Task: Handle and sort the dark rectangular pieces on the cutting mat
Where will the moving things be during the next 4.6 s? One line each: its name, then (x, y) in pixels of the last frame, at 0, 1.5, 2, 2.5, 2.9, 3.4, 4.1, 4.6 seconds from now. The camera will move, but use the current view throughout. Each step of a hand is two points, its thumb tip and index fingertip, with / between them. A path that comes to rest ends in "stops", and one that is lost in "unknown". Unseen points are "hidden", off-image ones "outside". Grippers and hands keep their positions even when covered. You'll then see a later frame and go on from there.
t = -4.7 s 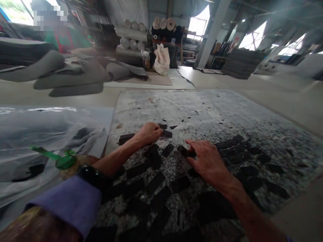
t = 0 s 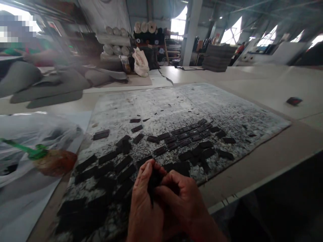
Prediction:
right hand: (156, 190)/(161, 195) (162, 147)/(161, 148) (161, 150)/(161, 150) (168, 141)/(167, 139) (163, 147)/(164, 146) (165, 148)/(166, 149) (169, 144)/(164, 141) (161, 161)/(155, 153)

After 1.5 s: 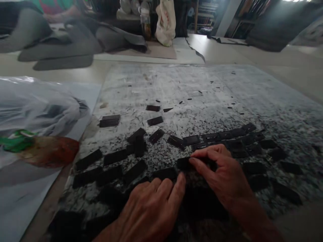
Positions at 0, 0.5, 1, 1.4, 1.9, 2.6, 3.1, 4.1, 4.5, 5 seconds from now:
dark rectangular piece: hidden hidden hidden hidden hidden hidden hidden (190, 203) (203, 217) (212, 204)
left hand: (170, 197)/(190, 181) (165, 193)/(183, 171) (164, 195)/(181, 173) (165, 194)/(182, 172) (165, 193)/(181, 173) (162, 193)/(181, 172) (177, 196)/(183, 200) (200, 205)/(199, 194) (206, 215)/(201, 234) unknown
right hand: (193, 159)/(190, 159) (191, 161)/(189, 160) (206, 154)/(204, 149) (194, 158)/(195, 156) (195, 159)/(197, 162) (206, 159)/(198, 151) (189, 179)/(181, 164) (191, 198)/(191, 208) (209, 219)/(201, 213) (216, 191)/(210, 189)

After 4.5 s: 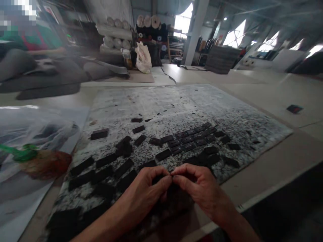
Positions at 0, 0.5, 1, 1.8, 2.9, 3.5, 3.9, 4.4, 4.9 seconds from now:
dark rectangular piece: (172, 180) (177, 172) (181, 165) (183, 153) (177, 150) stops
right hand: (174, 179)/(171, 179) (182, 166)/(178, 166) (184, 164)/(181, 163) (188, 147)/(187, 150) (184, 143)/(182, 145) (183, 144)/(181, 145) (182, 143)/(180, 144) (183, 141)/(181, 140) (187, 153)/(182, 148)

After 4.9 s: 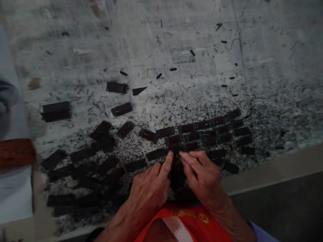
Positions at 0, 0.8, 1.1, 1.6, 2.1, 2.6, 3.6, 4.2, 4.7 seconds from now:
dark rectangular piece: (156, 155) (156, 155) (144, 159) stops
dark rectangular piece: (177, 149) (174, 149) (173, 150) (176, 149) (171, 155) (171, 154) (170, 153) (170, 153) (180, 150)
left hand: (161, 176)/(172, 154) (159, 175)/(167, 154) (150, 179)/(159, 159) (159, 173)/(170, 153) (155, 178)/(167, 159) (155, 176)/(167, 158) (156, 174)/(167, 156) (160, 173)/(169, 163) (175, 155)/(179, 153)
right hand: (186, 162)/(180, 154) (183, 159)/(178, 149) (183, 160)/(178, 150) (185, 158)/(179, 148) (180, 155)/(177, 150) (179, 153)/(177, 151) (182, 169)/(174, 159) (183, 166)/(176, 156) (184, 166)/(176, 158)

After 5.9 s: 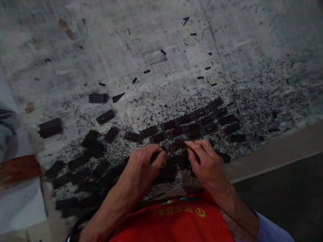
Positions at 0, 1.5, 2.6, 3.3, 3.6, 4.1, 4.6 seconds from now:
left hand: (164, 153)/(163, 160) (164, 170)/(172, 160) (159, 170)/(174, 152) (159, 168)/(174, 152) (160, 168)/(173, 152) (161, 166)/(169, 155) (160, 168)/(170, 154)
right hand: (191, 150)/(185, 142) (183, 149)/(182, 149) (183, 144)/(183, 140) (182, 142)/(183, 139) (182, 142)/(182, 141) (183, 144)/(182, 146) (185, 144)/(185, 146)

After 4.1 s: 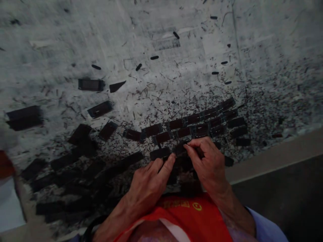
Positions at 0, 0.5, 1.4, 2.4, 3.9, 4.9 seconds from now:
left hand: (163, 168)/(173, 156) (162, 170)/(174, 156) (163, 169)/(174, 156) (169, 168)/(175, 159) (173, 159)/(173, 163) (161, 178)/(179, 157)
right hand: (189, 146)/(188, 149) (192, 146)/(192, 149) (193, 150)/(193, 153) (193, 155)/(195, 159) (189, 151)/(190, 153) (188, 146)/(190, 151)

